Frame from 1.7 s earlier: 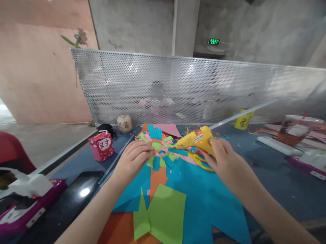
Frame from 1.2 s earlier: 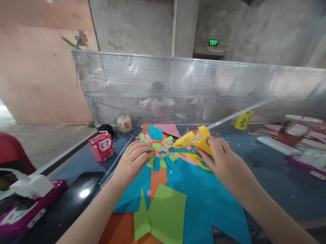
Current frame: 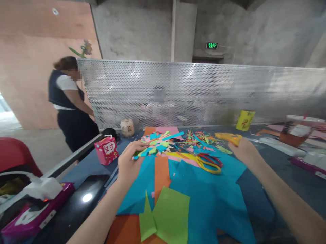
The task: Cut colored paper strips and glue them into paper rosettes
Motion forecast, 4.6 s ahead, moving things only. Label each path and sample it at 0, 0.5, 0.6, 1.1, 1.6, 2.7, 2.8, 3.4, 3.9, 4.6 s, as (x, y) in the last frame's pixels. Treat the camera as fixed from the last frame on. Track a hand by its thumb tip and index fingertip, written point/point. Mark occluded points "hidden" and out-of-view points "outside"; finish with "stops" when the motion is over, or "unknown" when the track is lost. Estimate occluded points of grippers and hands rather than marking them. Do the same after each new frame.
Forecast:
yellow hot glue gun: (232, 139) (237, 152) (238, 155) stops
multicolored paper rosette: (157, 146) (156, 144) (158, 145) (167, 152) (167, 154) stops
left hand: (145, 151)/(146, 151) (152, 147)/(148, 144) (153, 149)/(150, 145) (161, 154)/(159, 149) (157, 160)/(158, 160) (159, 162)/(163, 161) stops
right hand: (228, 141)/(234, 143) (210, 137)/(211, 138) (197, 142)/(195, 138) (185, 148)/(183, 127) (188, 154)/(185, 137) (192, 157)/(186, 146) (192, 157)/(187, 146) (191, 159)/(186, 150) (192, 158)/(185, 147) (192, 160)/(183, 152)

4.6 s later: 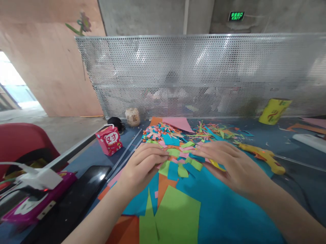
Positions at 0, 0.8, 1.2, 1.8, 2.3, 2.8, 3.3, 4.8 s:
multicolored paper rosette: (174, 153) (174, 153) (175, 154) (177, 158) stops
left hand: (164, 162)/(169, 162) (163, 161)/(170, 161) (160, 161)/(170, 162) (169, 157)/(166, 153) stops
right hand: (207, 162)/(194, 151) (207, 162)/(195, 153) (207, 160)/(197, 151) (197, 137)/(197, 126) (197, 136)/(196, 128) (198, 136)/(197, 129) (198, 136)/(198, 129) (198, 140)/(197, 130)

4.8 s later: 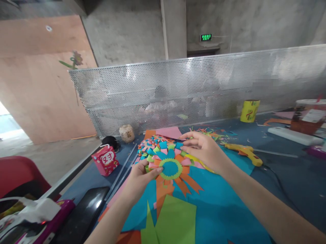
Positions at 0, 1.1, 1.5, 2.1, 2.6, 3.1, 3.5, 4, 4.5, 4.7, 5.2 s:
multicolored paper rosette: (170, 168) (165, 160) (158, 157) (162, 158) (163, 159) (164, 160) (163, 159) (166, 162) stops
left hand: (163, 167)/(161, 164) (157, 163)/(156, 160) (153, 172)/(158, 171) (158, 176)/(163, 176) (160, 177)/(163, 177) (160, 179)/(164, 177) (160, 178)/(165, 177) (163, 182)/(167, 180) (165, 183)/(169, 180) stops
right hand: (182, 148)/(181, 140) (179, 152)/(178, 147) (181, 151)/(180, 157) (179, 160)/(181, 161) (180, 160)/(180, 162) (180, 160)/(181, 162) (186, 151)/(184, 155) (184, 153)/(185, 156) (184, 153)/(187, 159) (186, 151)/(188, 158) (186, 157)/(186, 158)

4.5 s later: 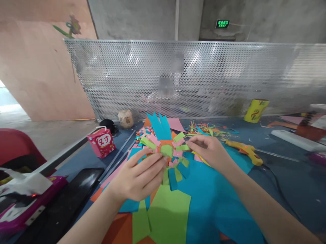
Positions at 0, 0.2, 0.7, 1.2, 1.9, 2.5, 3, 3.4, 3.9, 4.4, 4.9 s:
right hand: (185, 143)/(188, 149) (187, 141)/(188, 149) (187, 147)/(186, 149) (186, 148)/(187, 149) (189, 145)/(184, 143) (191, 148)/(186, 149) (189, 149)/(184, 147) (192, 150)/(184, 149) (193, 150)/(187, 150) (190, 151)/(186, 150) (188, 152)/(186, 149)

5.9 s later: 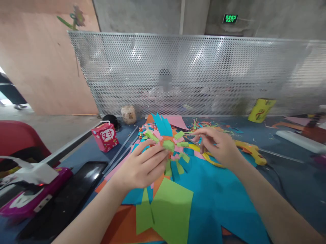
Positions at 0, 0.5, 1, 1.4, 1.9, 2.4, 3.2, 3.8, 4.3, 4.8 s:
multicolored paper rosette: (168, 146) (163, 141) (151, 129) (167, 144) (166, 150) (160, 152) (164, 157) stops
left hand: (165, 161)/(169, 162) (156, 150)/(163, 149) (143, 130)/(140, 130) (156, 140)/(155, 136) (159, 143)/(157, 141) (158, 147)/(152, 141) (178, 155)/(178, 154) (181, 154)/(186, 155) (166, 140)/(169, 136) (170, 141)/(172, 142)
right hand: (203, 138)/(193, 136) (216, 133)/(219, 135) (205, 132)/(207, 138) (207, 131)/(199, 129) (203, 138)/(207, 139) (193, 146)/(191, 134) (186, 153)/(182, 147) (184, 152)/(185, 142) (194, 140)/(185, 139) (187, 147)/(180, 144)

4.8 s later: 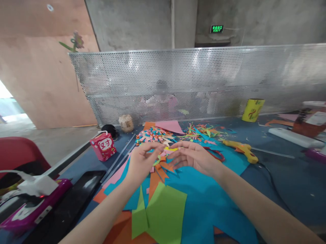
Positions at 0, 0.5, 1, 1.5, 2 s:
left hand: (161, 146)/(164, 147) (152, 176)/(156, 180) (151, 180)/(156, 182) (168, 168)/(163, 152) (179, 191)/(188, 171)
right hand: (177, 150)/(171, 148) (160, 180)/(156, 179) (160, 163)/(162, 157) (174, 155)/(177, 149) unknown

